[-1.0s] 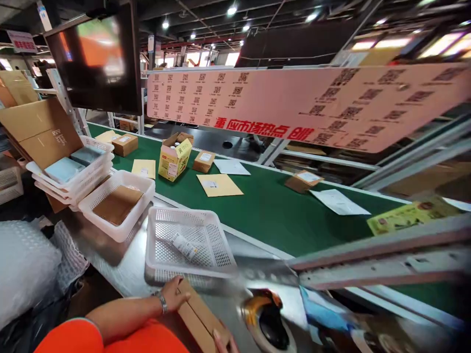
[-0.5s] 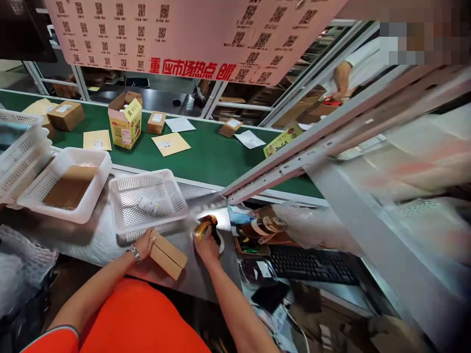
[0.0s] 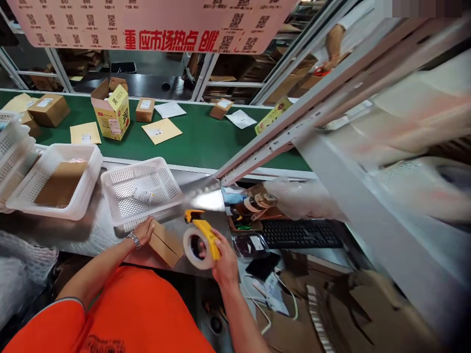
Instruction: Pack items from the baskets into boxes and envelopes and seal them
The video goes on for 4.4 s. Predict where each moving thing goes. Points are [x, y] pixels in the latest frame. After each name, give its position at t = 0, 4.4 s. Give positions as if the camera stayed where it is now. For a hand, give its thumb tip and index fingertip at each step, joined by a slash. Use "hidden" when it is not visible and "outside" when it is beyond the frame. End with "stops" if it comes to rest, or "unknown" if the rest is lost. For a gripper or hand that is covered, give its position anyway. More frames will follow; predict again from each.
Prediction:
yellow tape dispenser: [201, 240] [195, 255]
left hand: [154, 224]/[156, 220] [153, 250]/[158, 232]
right hand: [212, 236]/[207, 227] [207, 257]/[203, 245]

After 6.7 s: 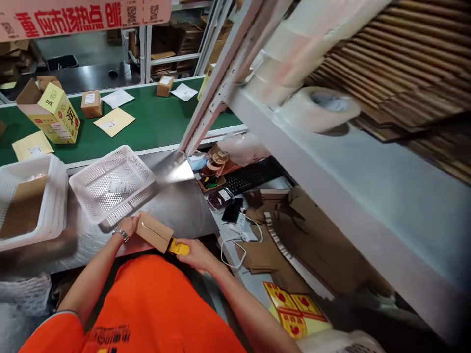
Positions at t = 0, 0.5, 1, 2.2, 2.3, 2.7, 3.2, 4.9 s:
small brown cardboard box: [155, 232] [150, 223] [151, 221] [150, 219] [150, 219] [150, 219] [150, 219] [155, 219]
yellow tape dispenser: [179, 248] [193, 206] [193, 209] stops
white shipping label: [120, 186] [120, 186] [120, 186] [123, 190] [127, 193] [138, 198] [146, 201] [156, 205]
left hand: [139, 215]/[137, 227] [133, 210]/[135, 222] [133, 216]/[136, 231] [118, 198]/[120, 200] [122, 203]/[124, 204] [136, 209]/[137, 211] [146, 212]/[146, 215] [154, 219]/[157, 218]
right hand: [185, 261]/[178, 249] [185, 225]/[188, 206] [154, 194]/[154, 190] [112, 195]/[114, 201] [119, 202]/[120, 205] [137, 215]/[137, 214] [149, 216]/[147, 216] [330, 313]/[335, 312]

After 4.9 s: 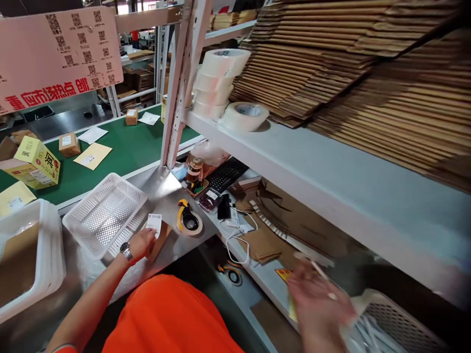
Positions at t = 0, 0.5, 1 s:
left hand: [154, 238]/[157, 236] [166, 246]/[164, 236] [162, 261]/[161, 242]

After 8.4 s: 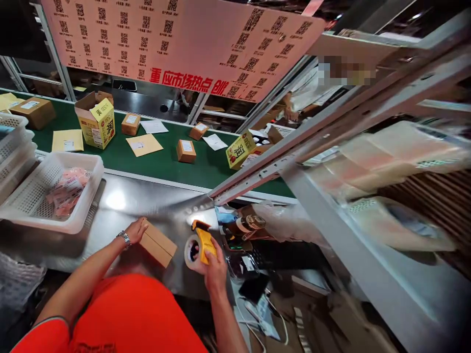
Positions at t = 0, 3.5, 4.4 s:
yellow tape dispenser: [199, 247] [144, 239] [144, 239]
brown folding cardboard box: [157, 244] [129, 238] [122, 236]
bunch of pink packets: [71, 183] [71, 183] [96, 201]
left hand: [147, 225]/[148, 220] [109, 234]/[105, 226] [99, 235]/[104, 236]
right hand: [205, 248]/[208, 238] [146, 224]/[142, 225] [99, 205]/[103, 200]

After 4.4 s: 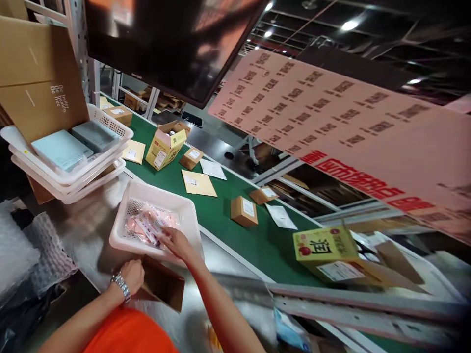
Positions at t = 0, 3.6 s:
brown folding cardboard box: [162, 283] [155, 292]
bunch of pink packets: [149, 227] [157, 296]
right hand: [157, 237]/[157, 230] [160, 306]/[161, 278]

